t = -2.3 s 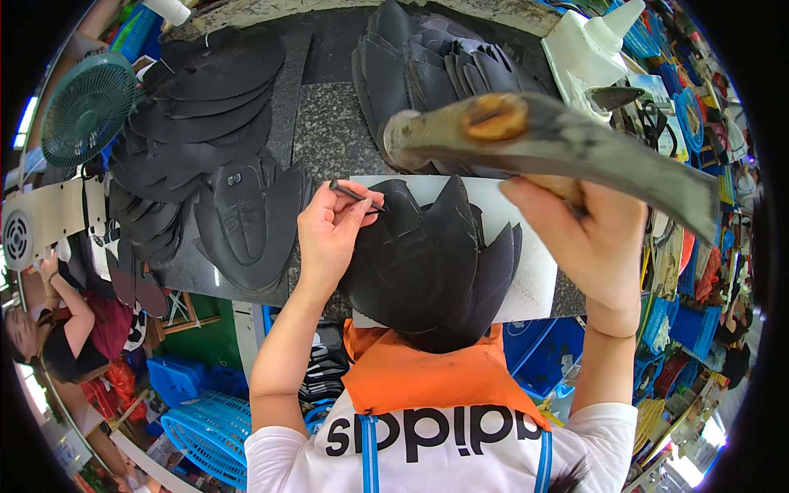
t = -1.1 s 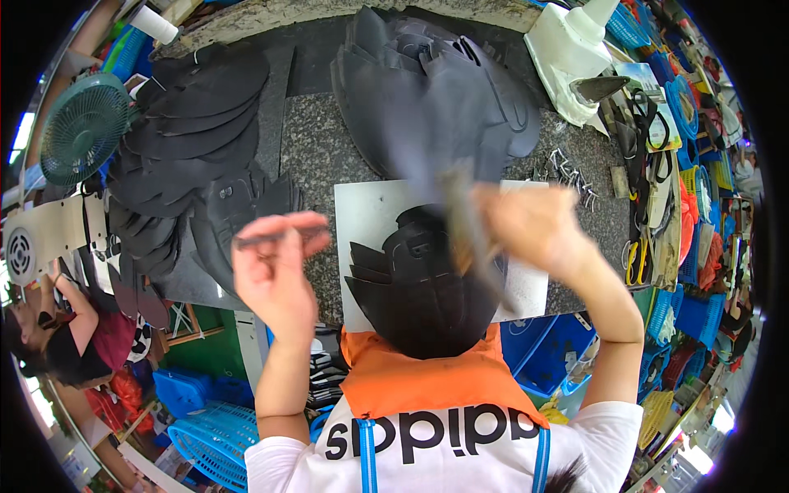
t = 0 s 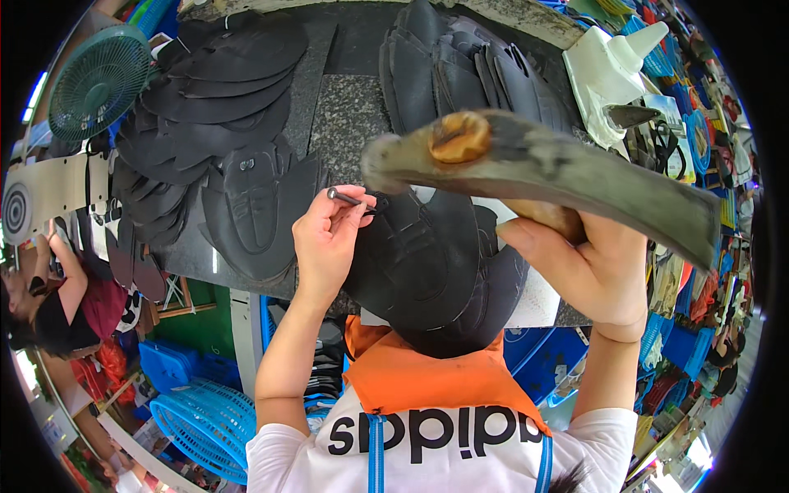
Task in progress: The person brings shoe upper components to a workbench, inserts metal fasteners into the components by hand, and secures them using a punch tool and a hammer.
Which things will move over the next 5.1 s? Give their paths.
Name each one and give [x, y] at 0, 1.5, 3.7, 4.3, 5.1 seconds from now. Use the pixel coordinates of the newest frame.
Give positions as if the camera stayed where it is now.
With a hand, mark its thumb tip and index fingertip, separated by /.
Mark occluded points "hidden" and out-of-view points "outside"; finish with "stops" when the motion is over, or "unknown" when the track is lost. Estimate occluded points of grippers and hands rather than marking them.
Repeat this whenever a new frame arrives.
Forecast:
wooden-handled hammer: [524, 170] [531, 202] [540, 174] [472, 214] [438, 309]
metal punch rod: [350, 200] [376, 243] [440, 315] [316, 209] [364, 179]
black shoe upper: [417, 259] [509, 102] hidden hidden hidden
black shoe upper: hidden [465, 281] [511, 116] hidden hidden
black shoe upper: hidden hidden [492, 274] [502, 123] [497, 117]
black shoe upper: hidden hidden hidden [446, 291] [431, 231]
left hand: [357, 202]/[362, 190] [394, 244]/[390, 233] [446, 311]/[455, 312] [329, 208]/[321, 191] [372, 180]/[371, 171]
right hand: [503, 247]/[503, 184] [531, 207]/[530, 182] [545, 187]/[547, 147] [490, 205]/[489, 186] [449, 311]/[460, 293]

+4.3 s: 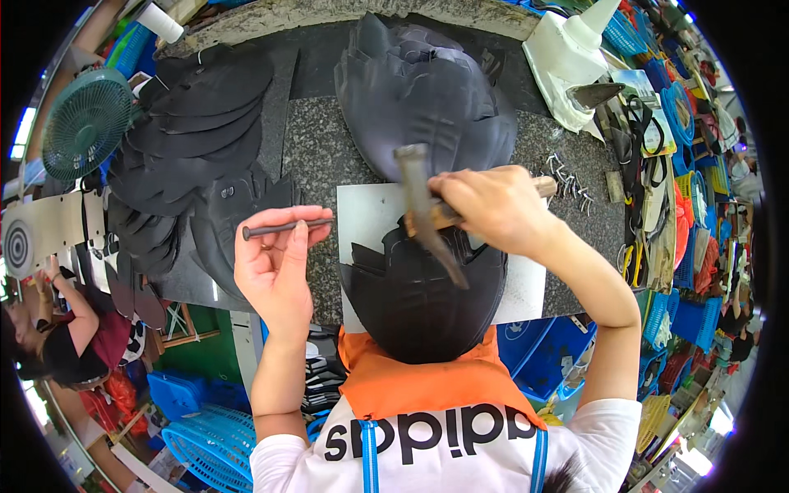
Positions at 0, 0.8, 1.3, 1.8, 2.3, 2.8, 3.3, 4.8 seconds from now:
wooden-handled hammer: [439, 216] [413, 310] [399, 178] [518, 102] [491, 195] [453, 293] [454, 284] [594, 249]
metal punch rod: [286, 227] [334, 195] [345, 192] [357, 188] [401, 301] [278, 219] [348, 186] hidden
black shoe upper: [422, 293] [402, 237] [393, 255] [393, 255] [446, 136] [466, 116] stops
black shoe upper: hidden hidden hidden hidden [406, 267] [388, 245] [389, 256] [387, 253]
left hand: [297, 225]/[289, 210] [342, 195]/[341, 187] [358, 198]/[360, 193] [364, 190]/[366, 185] [410, 301]/[414, 299] [285, 219]/[276, 203] [356, 187]/[355, 177] [352, 216]/[331, 181]
right hand: [456, 205]/[452, 186] [426, 312]/[433, 294] [426, 208]/[424, 163] [493, 185]/[487, 165] [509, 178]/[512, 171] [468, 266]/[455, 250] [476, 262]/[465, 249] [590, 257]/[604, 240]

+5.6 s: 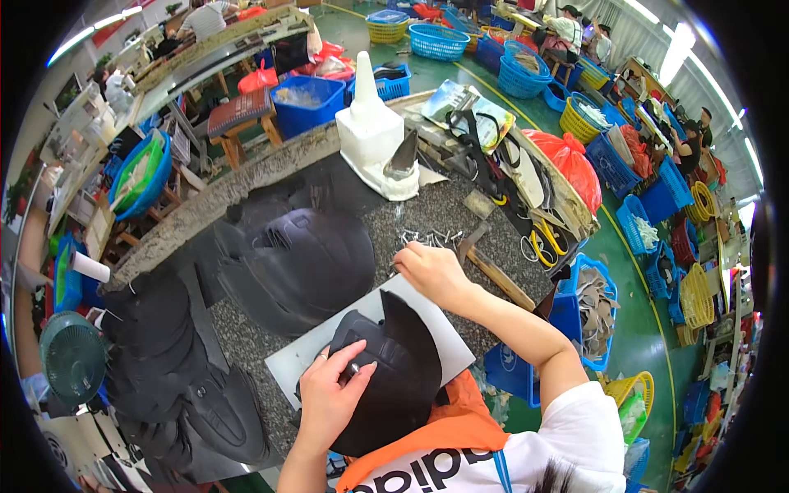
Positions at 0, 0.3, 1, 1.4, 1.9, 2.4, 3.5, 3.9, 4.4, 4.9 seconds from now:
metal punch rod: [351, 370] [341, 370] [352, 403] [346, 419] [346, 429] [314, 406] [293, 376] [203, 373] [340, 383] [337, 364]
black shoe upper: [388, 364] [382, 363] [370, 380] [375, 381] [378, 388] [358, 357] [369, 361] [286, 289] [291, 272] [291, 272]
black shoe upper: hidden hidden hidden hidden hidden hidden hidden [345, 385] [365, 392] [375, 399]
small metal fastener: hidden [401, 237] [359, 379] [358, 379] [356, 391] [367, 367] [343, 351] [254, 325] hidden hidden
small metal fastener: hidden hidden hidden hidden hidden hidden hidden hidden [387, 253] [355, 338]
left hand: [369, 370]/[359, 345] [356, 367]/[347, 346] [354, 381]/[351, 365] [360, 390]/[352, 366] [353, 399]/[349, 381] [352, 376]/[321, 334] [330, 358]/[332, 345] [246, 338]/[240, 313] [343, 374]/[336, 351] [365, 354]/[369, 354]
right hand: [399, 271]/[402, 268] [405, 249]/[407, 247] [365, 378]/[371, 380] [364, 383]/[363, 384] [362, 397]/[362, 397] [369, 373]/[369, 365] [404, 278]/[403, 255] [419, 268]/[406, 262] [406, 260]/[398, 256] [381, 347]/[365, 340]

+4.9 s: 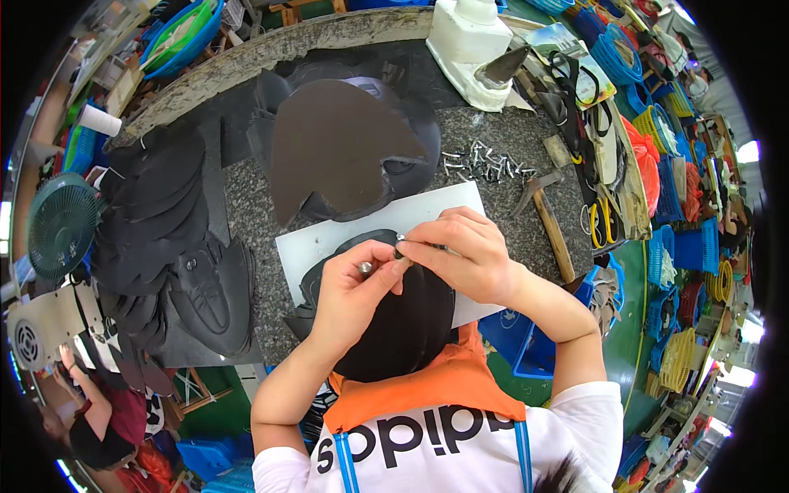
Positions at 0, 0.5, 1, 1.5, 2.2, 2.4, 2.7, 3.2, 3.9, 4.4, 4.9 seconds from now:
metal punch rod: [366, 267] [370, 320] [368, 343] [311, 290] [332, 304] [330, 305] [333, 282] [290, 233] [397, 305] [378, 333] [364, 359]
black shoe upper: [394, 320] [399, 338] [393, 342] [368, 316] [387, 320] [392, 319] [394, 305] [322, 122] [343, 156] stops
black shoe upper: hidden hidden hidden hidden hidden hidden hidden [394, 297] [412, 328] [402, 342] [395, 353]
small metal fastener: [399, 243] [403, 288] [388, 301] [372, 322] [387, 306] [385, 310] [387, 291] hidden hidden hidden hidden
small metal fastener: hidden hidden hidden hidden hidden hidden hidden [486, 177] [409, 279] [401, 307] [389, 322]
left hand: [404, 265]/[406, 266] [393, 298]/[400, 267] [367, 306]/[357, 277] [328, 286]/[325, 281] [377, 326]/[371, 297] [381, 328]/[367, 305] [376, 311]/[363, 285] [299, 219]/[313, 199] [405, 291]/[405, 278] [392, 309]/[406, 285] [377, 328]/[381, 308]
right hand: [424, 262]/[412, 249] [407, 286]/[408, 285] [395, 308]/[397, 295] [389, 319]/[383, 314] [397, 311]/[403, 291] [397, 314]/[403, 291] [418, 281]/[413, 233] [492, 189]/[494, 177] [423, 285]/[413, 274] [404, 300]/[411, 304] [389, 329]/[399, 323]

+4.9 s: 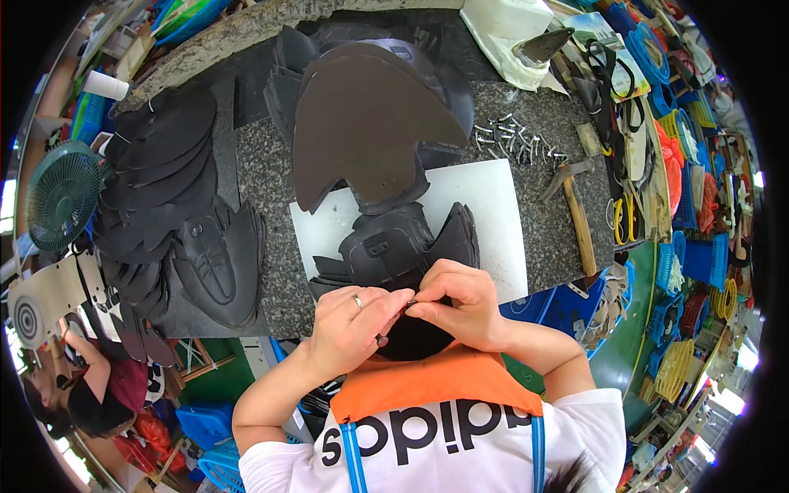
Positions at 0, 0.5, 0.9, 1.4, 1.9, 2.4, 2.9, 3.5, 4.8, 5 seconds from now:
metal punch rod: [381, 339] [340, 264] [328, 289] [343, 278] [304, 234] hidden hidden hidden hidden hidden
black shoe upper: [370, 121] [370, 121] [370, 121] [370, 121] [370, 121] [370, 121] [370, 121] [370, 121] [252, 175] [257, 162]
black shoe upper: [417, 335] [401, 290] [402, 290] [413, 288] [411, 258] [355, 120] [367, 117] [358, 119] [387, 107] [387, 107]
small metal fastener: [411, 301] [412, 284] [414, 290] [426, 280] [392, 237] hidden hidden hidden hidden hidden
small metal fastener: hidden hidden hidden hidden hidden hidden hidden [401, 126] [445, 166] [447, 171]
left hand: [396, 306]/[404, 285] [373, 261]/[371, 258] [371, 264]/[370, 251] [386, 271]/[393, 253] [332, 232]/[339, 211] [372, 253]/[354, 213] [368, 204]/[349, 171] [331, 151]/[279, 101] [300, 131]/[245, 117] [303, 156]/[270, 115]
right hand: [409, 308]/[421, 302] [415, 293]/[417, 280] [417, 296]/[419, 282] [422, 285]/[437, 280] [540, 172]/[548, 160] [522, 168]/[528, 152] [519, 164]/[525, 150] [408, 129]/[416, 120] [451, 168]/[450, 161] [454, 175]/[451, 167]

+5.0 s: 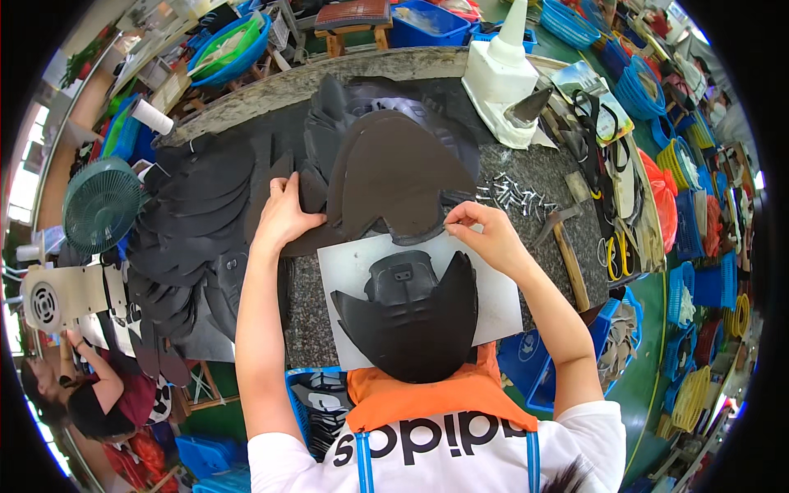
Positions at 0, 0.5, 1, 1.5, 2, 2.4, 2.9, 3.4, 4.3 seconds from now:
metal punch rod: hidden hidden [396, 284] [387, 321] [403, 357] [377, 293] [357, 310] [366, 307] [326, 285]
black shoe upper: [284, 216] [385, 165] [406, 191] [406, 191] [406, 191] [406, 191] [406, 191] [406, 191] hidden
black shoe upper: [409, 320] [409, 320] [409, 320] [409, 320] [424, 364] [411, 336] [409, 334] [417, 333] [401, 191]
small metal fastener: [445, 227] [438, 223] [419, 272] [423, 302] [428, 332] [415, 321] [419, 319] [420, 314] hidden
left hand: [324, 213]/[296, 175] [348, 230]/[365, 189] [420, 281]/[412, 281] [402, 312]/[409, 289] [410, 338]/[422, 316] [386, 292]/[375, 279] [388, 304]/[399, 294] [393, 303]/[408, 304] [371, 261]/[385, 234]
right hand: [450, 230]/[448, 223] [446, 230]/[445, 220] [425, 273]/[426, 262] [413, 307]/[415, 307] [427, 332]/[434, 337] [419, 328]/[421, 322] [420, 329]/[424, 317] [425, 318]/[447, 301] [543, 216]/[552, 205]

